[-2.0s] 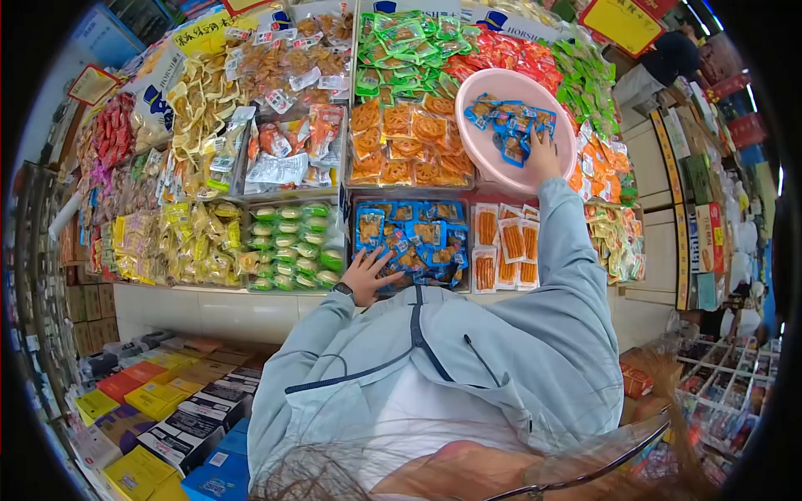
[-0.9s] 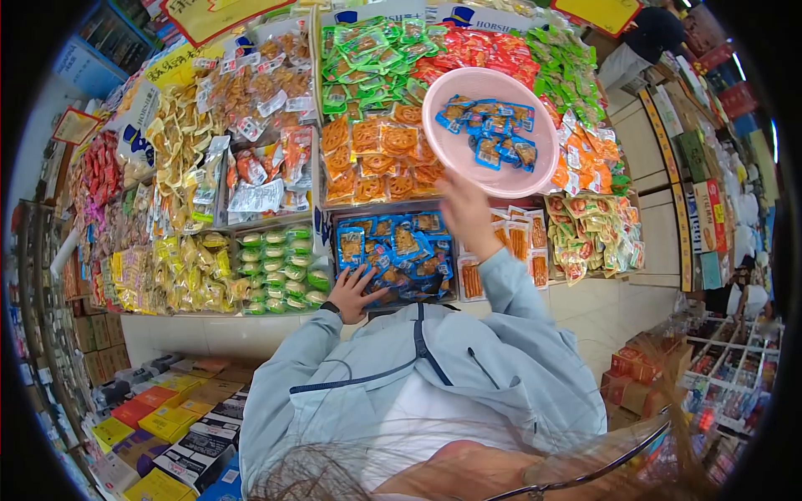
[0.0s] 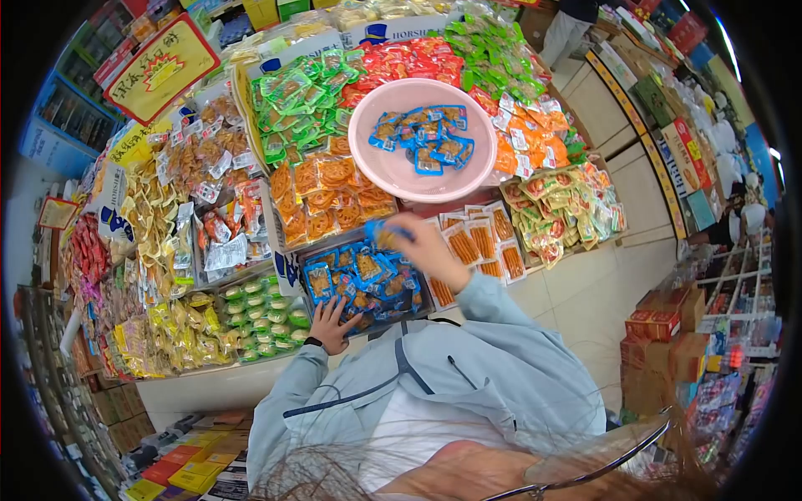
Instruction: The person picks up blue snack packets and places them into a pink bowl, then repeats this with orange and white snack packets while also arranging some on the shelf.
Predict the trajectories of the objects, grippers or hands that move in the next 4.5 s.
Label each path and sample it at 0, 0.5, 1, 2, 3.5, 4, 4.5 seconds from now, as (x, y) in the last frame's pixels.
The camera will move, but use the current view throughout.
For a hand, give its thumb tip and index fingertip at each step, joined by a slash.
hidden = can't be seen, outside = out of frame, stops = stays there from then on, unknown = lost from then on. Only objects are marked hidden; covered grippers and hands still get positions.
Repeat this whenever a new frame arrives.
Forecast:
blue snack packet: (387, 232) (367, 283) hidden hidden hidden hidden hidden
blue snack packet: hidden hidden hidden hidden (451, 142) (417, 162) (352, 293)
right hand: (389, 238)/(386, 224) (380, 304)/(372, 297) (419, 183)/(408, 165) (453, 140)/(449, 135) (447, 153)/(447, 144) (416, 172)/(408, 155) (365, 301)/(351, 289)

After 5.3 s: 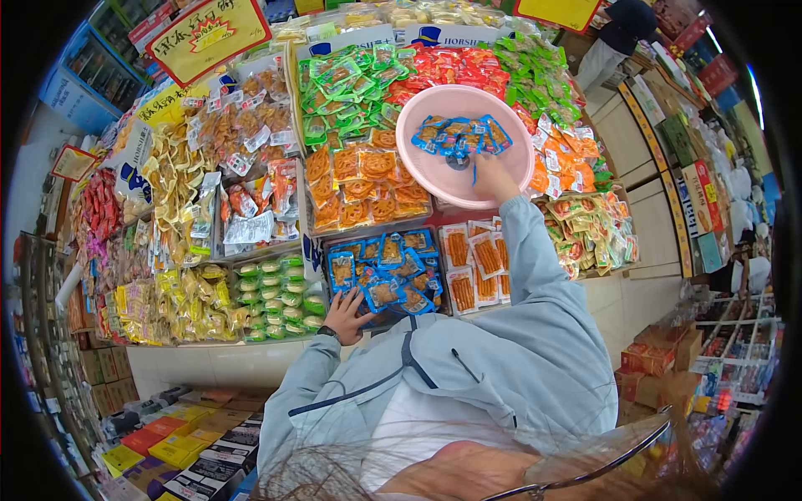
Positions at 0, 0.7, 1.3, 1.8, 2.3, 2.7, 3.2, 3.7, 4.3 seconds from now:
blue snack packet: (480, 174) (387, 269) hidden hidden hidden hidden hidden hidden hidden
blue snack packet: hidden hidden (452, 138) (425, 182) (388, 251) (391, 246) (391, 246) (391, 246) hidden
blue snack packet: hidden hidden hidden (448, 156) (448, 156) (449, 155) (445, 155) (381, 267) (386, 264)
right hand: (478, 181)/(474, 156) (381, 297)/(366, 268) (449, 155)/(440, 135) (416, 194)/(417, 176) (393, 263)/(377, 251) (454, 169)/(443, 153) (448, 167)/(453, 161) (391, 276)/(389, 269) (468, 171)/(475, 157)

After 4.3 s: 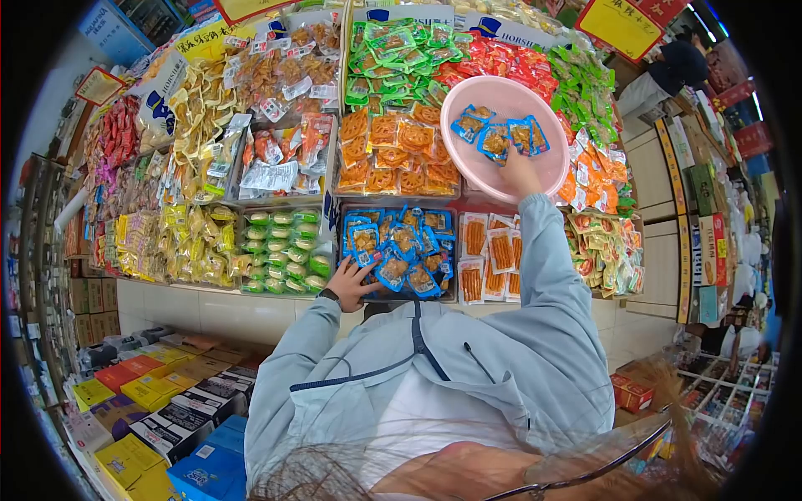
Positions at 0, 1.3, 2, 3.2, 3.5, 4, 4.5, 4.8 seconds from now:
blue snack packet: (496, 143) (383, 242) hidden hidden hidden hidden hidden hidden
blue snack packet: hidden (488, 141) (380, 240) (386, 243) (395, 240) (395, 240) hidden hidden
left hand: (358, 301)/(380, 284) (359, 300)/(380, 284) (359, 301)/(380, 285) (378, 303)/(382, 275) (399, 285)/(396, 252) (425, 301)/(436, 269) (423, 287)/(435, 261) (432, 288)/(443, 256)
right hand: (502, 164)/(510, 152) (487, 163)/(488, 148) (395, 248)/(383, 231) (394, 269)/(392, 244) (426, 266)/(429, 242) (446, 284)/(450, 261) (455, 282)/(466, 260) (463, 279)/(478, 257)

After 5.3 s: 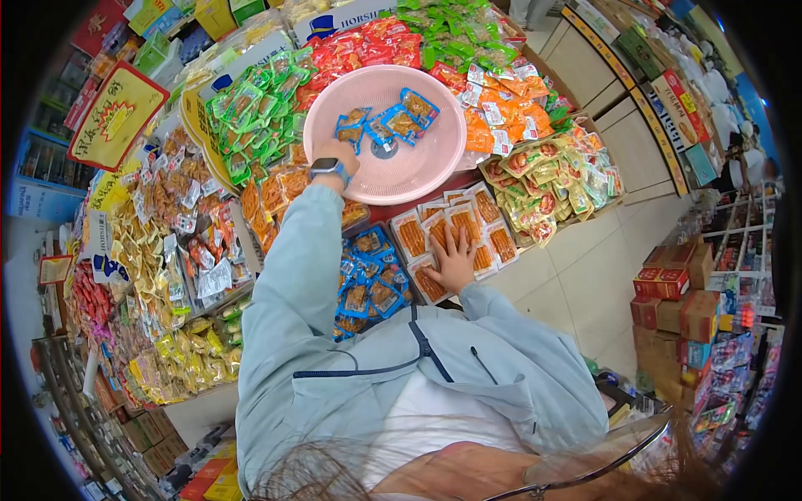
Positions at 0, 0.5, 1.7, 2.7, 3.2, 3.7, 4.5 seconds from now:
blue snack packet: (348, 135) (364, 119) (307, 271) hidden hidden hidden hidden
blue snack packet: (401, 124) (401, 124) (401, 124) (388, 139) (306, 262) (313, 290) (330, 289)
left hand: (355, 162)/(344, 151) (364, 140)/(360, 121) (306, 277)/(312, 263) (392, 139)/(390, 142) (296, 282)/(298, 282) (305, 293)/(302, 299) (317, 296)/(324, 287)

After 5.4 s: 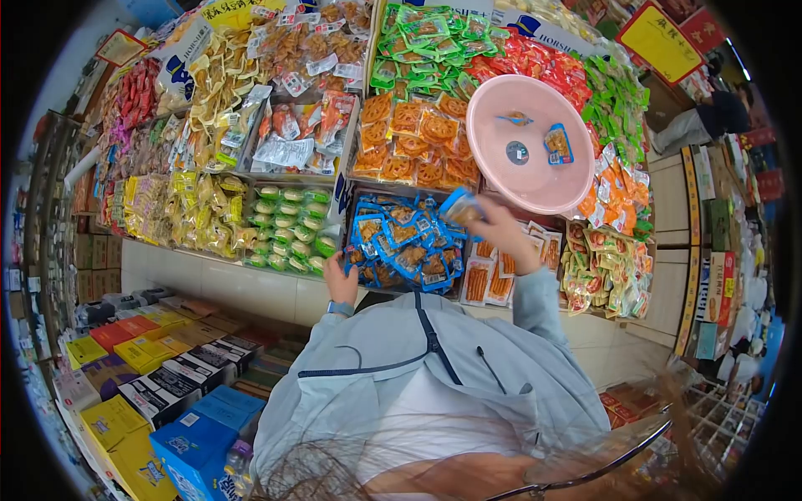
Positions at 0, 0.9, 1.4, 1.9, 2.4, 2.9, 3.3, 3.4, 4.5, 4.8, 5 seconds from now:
blue snack packet: (558, 144) (536, 148) (483, 164) (411, 206) hidden hidden hidden hidden hidden hidden hidden
blue snack packet: (515, 119) (515, 119) (515, 119) (515, 119) (507, 122) (517, 131) (520, 147) (518, 134) (383, 207) hidden hidden
left hand: (354, 265)/(341, 252) (373, 279)/(348, 247) stops
right hand: (469, 224)/(464, 199) (532, 164)/(535, 148) (475, 171)/(480, 153) (416, 211)/(407, 196) (513, 132)/(507, 115) (519, 143)/(518, 116) (520, 147)/(529, 139) (514, 143)/(525, 142) (439, 306)/(439, 301) (473, 310)/(476, 303) (508, 299)/(516, 288)

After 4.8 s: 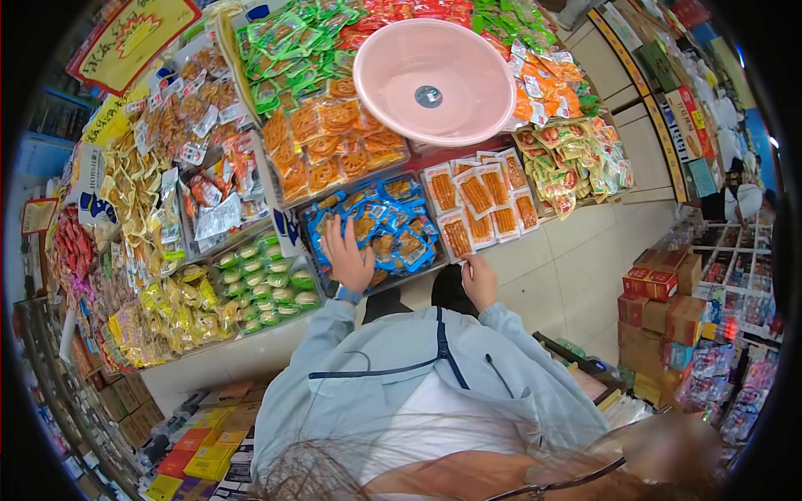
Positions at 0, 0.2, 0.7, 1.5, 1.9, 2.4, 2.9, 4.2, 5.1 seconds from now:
orange and white snack packet: (456, 235) (456, 235) (463, 226) (460, 113) (516, 97) stops
orange and white snack packet: (475, 194) (475, 194) (475, 194) (475, 194) (475, 194) (471, 191) (466, 125) (435, 104) (435, 104)
orange and white snack packet: hidden (481, 226) (481, 226) (481, 226) (481, 226) (481, 226) (481, 226) (480, 229) (441, 112)
left hand: (366, 248)/(350, 218) (438, 259)/(440, 226) (472, 248)/(472, 213) (444, 119)/(429, 82) (495, 172)/(496, 146) (494, 206)/(477, 171) (486, 138)/(476, 106) (493, 238)/(480, 206) (462, 124)/(439, 90)
right hand: (466, 265)/(465, 257) (493, 237)/(495, 223) (498, 230)/(485, 204) (497, 227)/(483, 203) (496, 226)/(481, 203) (494, 223)/(492, 188) (494, 224)/(491, 190) (494, 220)/(490, 188) (498, 217)/(492, 189)

